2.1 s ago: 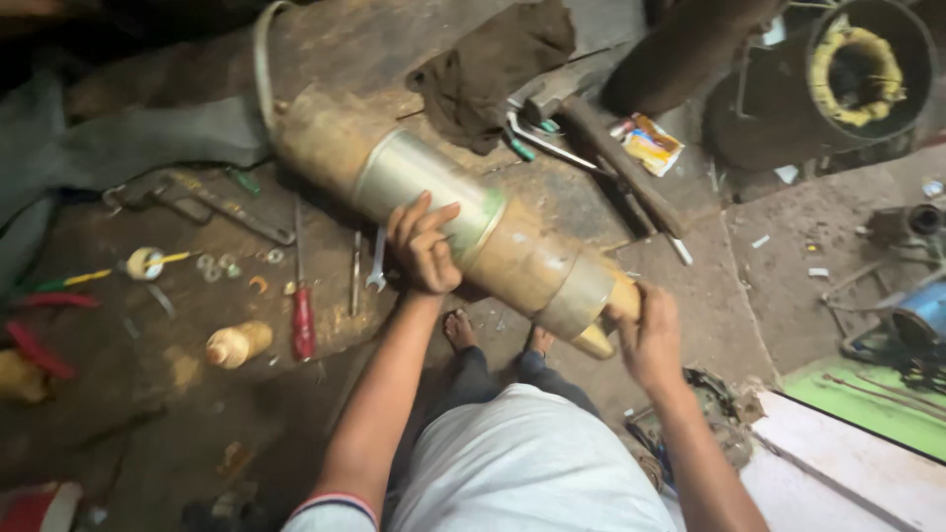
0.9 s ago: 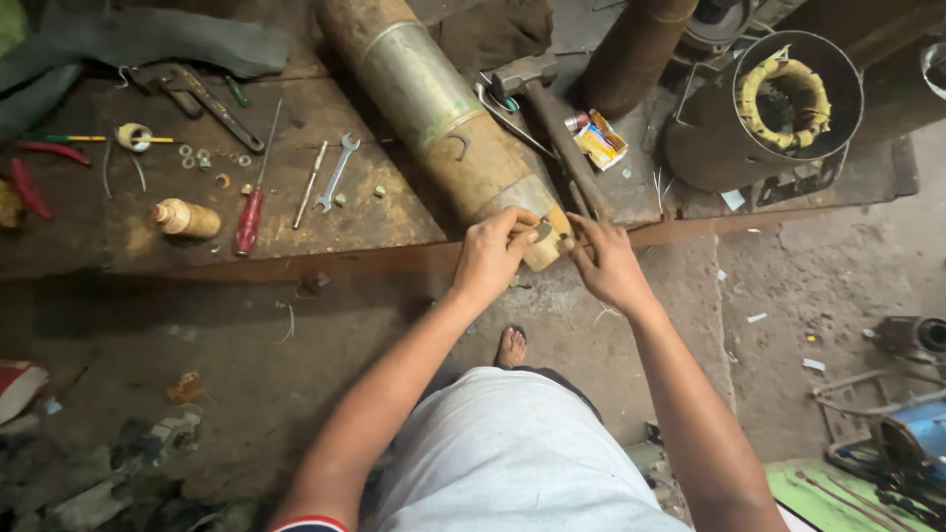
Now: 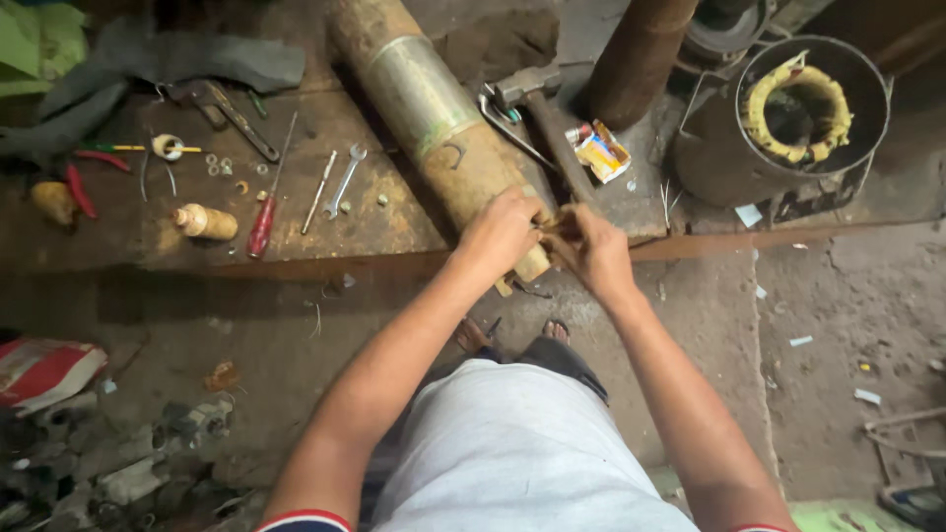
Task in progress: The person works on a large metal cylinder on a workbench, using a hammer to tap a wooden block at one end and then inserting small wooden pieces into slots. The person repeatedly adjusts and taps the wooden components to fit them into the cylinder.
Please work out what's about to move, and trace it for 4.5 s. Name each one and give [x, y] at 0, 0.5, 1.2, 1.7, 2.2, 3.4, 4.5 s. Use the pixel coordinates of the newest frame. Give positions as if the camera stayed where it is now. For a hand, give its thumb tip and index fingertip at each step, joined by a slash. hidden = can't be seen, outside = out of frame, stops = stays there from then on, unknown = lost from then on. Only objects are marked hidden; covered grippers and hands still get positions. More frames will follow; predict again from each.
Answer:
large rusty metal cylinder: [433, 127] [436, 126] [445, 129] [460, 124] [445, 133] [406, 121] [406, 121]
small metal hex nut: [381, 199] [381, 199] [381, 199] [381, 199] [381, 199] hidden [445, 262]
left hand: [537, 230]/[533, 218] [526, 217]/[525, 213] [523, 223]/[524, 219] [537, 230]/[529, 218] [540, 236]/[528, 199] [320, 210]/[313, 197] [423, 243]/[426, 238]
right hand: [544, 235]/[560, 213] [551, 233]/[560, 221] [558, 227]/[561, 213] [556, 232]/[559, 216] [553, 232]/[563, 207] [359, 210]/[338, 189] [438, 265]/[441, 257]

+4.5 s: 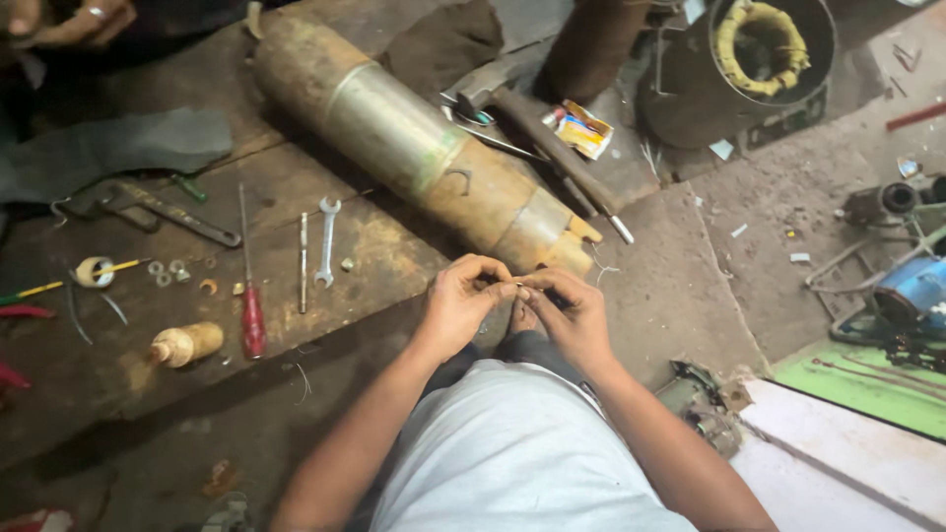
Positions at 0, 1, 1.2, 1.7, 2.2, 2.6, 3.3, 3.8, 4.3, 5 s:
large rusty metal cylinder: [418, 152] [449, 146] [446, 144] [445, 145] [446, 142] [448, 142] [444, 144] [441, 147] stops
small metal hex nut: [519, 288] [590, 230] [590, 227] hidden hidden hidden hidden hidden [629, 236] [599, 233]
left hand: [515, 282]/[513, 275] [601, 224]/[598, 207] [596, 227]/[592, 212] [596, 227]/[594, 215] [598, 229]/[600, 210] [601, 226]/[606, 215] [589, 222]/[600, 213] [597, 233]/[598, 213] [592, 237]/[600, 218] [592, 210]/[606, 172]
right hand: [526, 297]/[525, 287] [600, 234]/[606, 225] [600, 234]/[608, 222] [601, 235]/[608, 218] [599, 234]/[608, 221] [600, 233]/[606, 222] [598, 232]/[606, 223] [601, 241]/[603, 227] [640, 244]/[640, 222] [611, 243]/[615, 227]

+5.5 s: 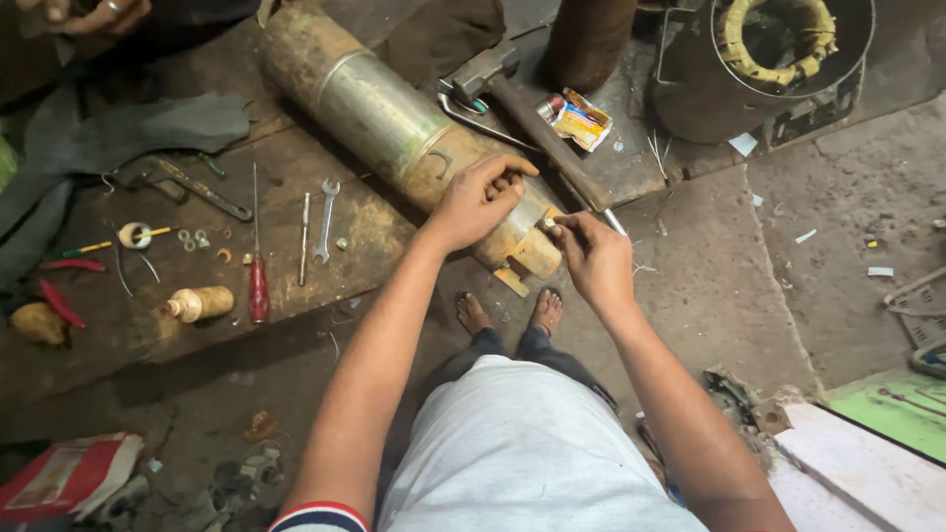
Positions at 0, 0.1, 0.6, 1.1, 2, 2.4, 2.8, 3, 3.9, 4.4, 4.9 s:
large rusty metal cylinder: [405, 137] [402, 139] [397, 137] [397, 139] [381, 161] [357, 168] [284, 162] [284, 162] [284, 162] [359, 151] [401, 162]
small metal hex nut: [340, 242] [340, 242] [340, 242] [340, 242] [340, 242] [340, 242] [340, 242] [340, 242] [454, 248] [547, 253] [542, 297]
left hand: [518, 189]/[526, 174] [518, 188]/[529, 174] [517, 192]/[528, 181] [519, 194]/[529, 181] [429, 270]/[435, 262] [343, 285]/[347, 277] [188, 228]/[188, 227] [192, 228]/[183, 234] [254, 260]/[251, 252] [489, 284]/[485, 277] [508, 271]/[505, 267]
right hand: [559, 229]/[561, 219] [549, 235]/[557, 223] [556, 232]/[561, 226] [555, 233]/[563, 226] [555, 232]/[553, 214] [552, 222]/[550, 214] [548, 231]/[550, 220] [547, 233]/[549, 222] [312, 267]/[299, 255] [533, 271]/[539, 250] [545, 313]/[552, 296]

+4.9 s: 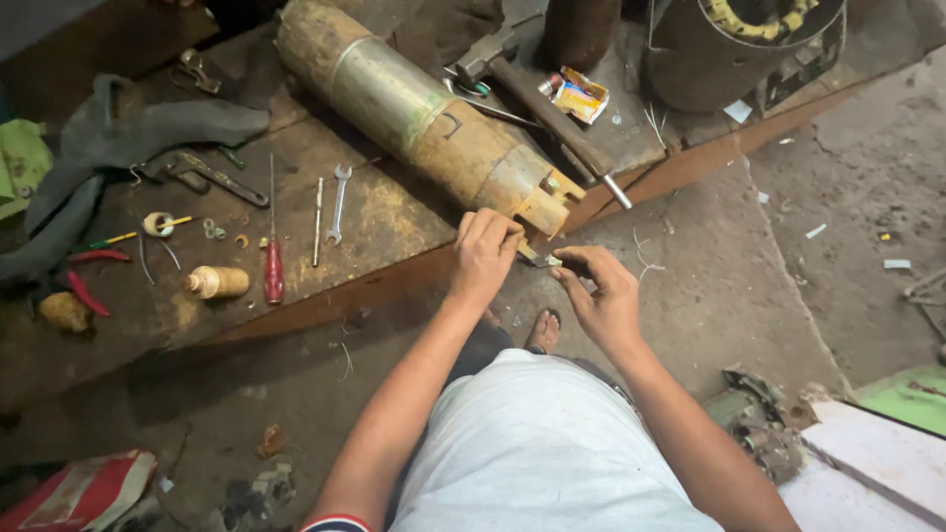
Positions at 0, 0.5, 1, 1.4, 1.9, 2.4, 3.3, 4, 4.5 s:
large rusty metal cylinder: [418, 115] [431, 125] [420, 108] [409, 103] [404, 103] [409, 102] [406, 108] [405, 106] [393, 112]
small metal hex nut: [553, 262] [531, 241] [522, 229] hidden hidden hidden hidden hidden [513, 225]
left hand: [518, 234]/[516, 228] [511, 242]/[521, 227] [494, 233]/[502, 204] [504, 241]/[517, 220] [509, 235]/[519, 217] [505, 235]/[519, 216] [505, 234]/[519, 213] [487, 246]/[509, 220] [259, 220]/[235, 202]
right hand: [554, 270]/[561, 252] [537, 260]/[544, 244] [524, 243]/[532, 231] [514, 237]/[530, 229] [521, 239]/[529, 227] [529, 236]/[530, 226] [519, 238]/[527, 224] [522, 241]/[524, 225] [512, 232]/[507, 225]

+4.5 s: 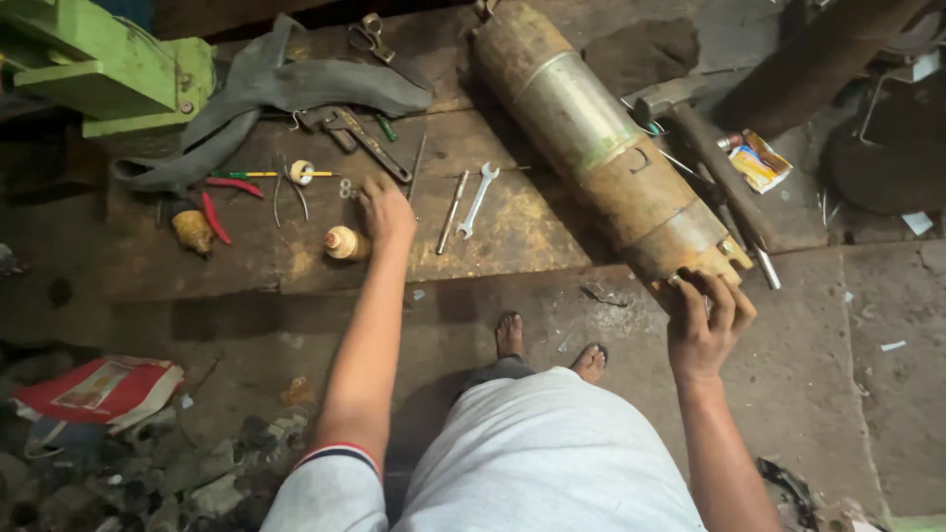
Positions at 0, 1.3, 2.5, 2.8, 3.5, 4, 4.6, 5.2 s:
large rusty metal cylinder: [603, 142] [609, 139] [607, 156] [600, 154] [540, 200] [547, 195] [560, 192] [551, 179]
small metal hex nut: [674, 279] [659, 256] [638, 181] [638, 181] [638, 181] [638, 181] [638, 181] hidden
left hand: [396, 197]/[379, 174] [374, 152]/[374, 153] [680, 224]/[680, 202] [695, 216]/[688, 197] [607, 291]/[631, 263] [616, 281]/[636, 269] [667, 185]/[660, 174] [570, 212]/[587, 193]
right hand: [678, 288]/[681, 282] [681, 286]/[683, 275] [763, 282]/[770, 276] [726, 272]/[742, 259] [691, 301]/[659, 292] [732, 262]/[715, 262] [740, 270]/[706, 267] [606, 242]/[619, 212]

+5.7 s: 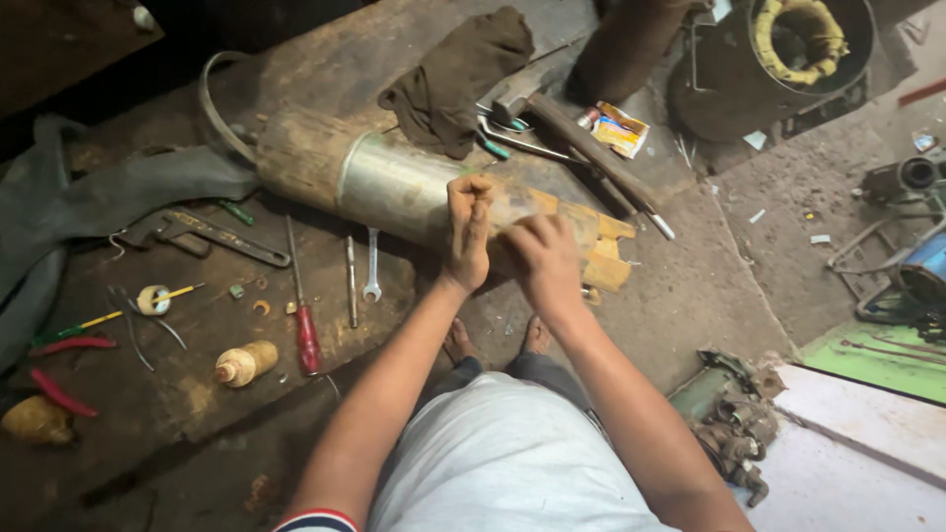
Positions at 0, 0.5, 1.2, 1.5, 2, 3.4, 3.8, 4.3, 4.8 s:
large rusty metal cylinder: [436, 201] [436, 201] [455, 195] [456, 195] [474, 195] [533, 199] stops
small yellow and white packet: [618, 130] [618, 130] [618, 130] [618, 130] [618, 130] [626, 119] [673, 141] [717, 148] [717, 148]
left hand: [478, 208]/[484, 185] [519, 202]/[516, 195] [583, 233]/[588, 217] [585, 232]/[589, 217] [588, 230]/[591, 216] [579, 241]/[562, 241] [606, 227]/[587, 227] [690, 198]/[677, 198] [678, 206]/[666, 206]
right hand: [514, 257]/[511, 232] [620, 249]/[623, 236] [606, 243]/[614, 231] [606, 241]/[609, 234] [664, 208]/[656, 200] [646, 116]/[654, 110] [692, 122]/[692, 125] [689, 201]/[679, 197] [753, 160]/[755, 132]

